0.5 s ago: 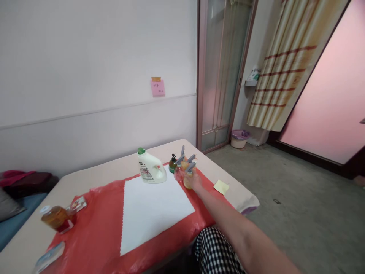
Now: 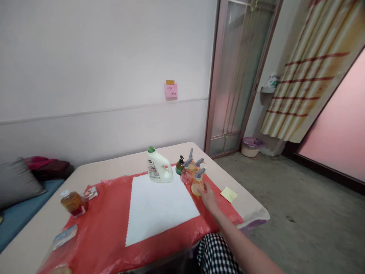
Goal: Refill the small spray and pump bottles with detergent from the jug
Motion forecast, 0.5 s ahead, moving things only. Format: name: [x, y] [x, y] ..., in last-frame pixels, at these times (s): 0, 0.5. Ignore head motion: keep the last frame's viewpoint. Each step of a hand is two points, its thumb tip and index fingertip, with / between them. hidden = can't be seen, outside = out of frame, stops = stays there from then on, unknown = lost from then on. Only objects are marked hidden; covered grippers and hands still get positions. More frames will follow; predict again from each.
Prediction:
right hand: [197, 185]/[198, 181] [204, 215]/[210, 194]

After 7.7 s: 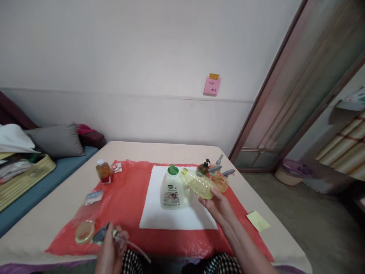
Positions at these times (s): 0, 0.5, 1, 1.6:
yellow translucent spray bottle: [200, 185] [195, 174] [190, 165] [184, 158]
left hand: [115, 223]/[118, 228] [123, 233]/[125, 232] stops
right hand: [209, 188]/[207, 179] [201, 172]/[200, 164] [194, 162]/[194, 156] [185, 158]/[186, 146]

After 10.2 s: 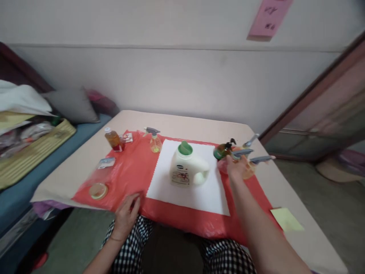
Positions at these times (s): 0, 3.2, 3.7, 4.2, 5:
pink translucent spray bottle: hidden outside outside [209, 247] [214, 157]
grey trigger spray head with tube: hidden outside outside [54, 224] [120, 200]
left hand: [139, 200]/[140, 195] outside outside [71, 212]/[95, 213] [128, 198]/[132, 198]

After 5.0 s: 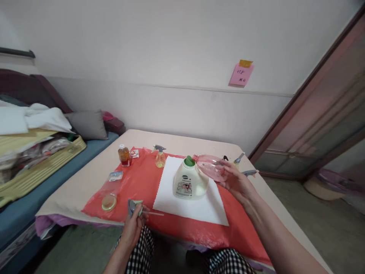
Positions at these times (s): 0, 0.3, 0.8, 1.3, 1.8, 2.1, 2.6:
pink translucent spray bottle: [212, 167] [211, 163] [208, 157] [201, 153] [195, 150] [195, 150] [208, 166]
right hand: [222, 167]/[221, 162] [218, 159]/[219, 153] [212, 153]/[213, 143] [203, 151]/[202, 138] [200, 151]/[189, 138] [200, 153]/[188, 139] [216, 169]/[221, 154]

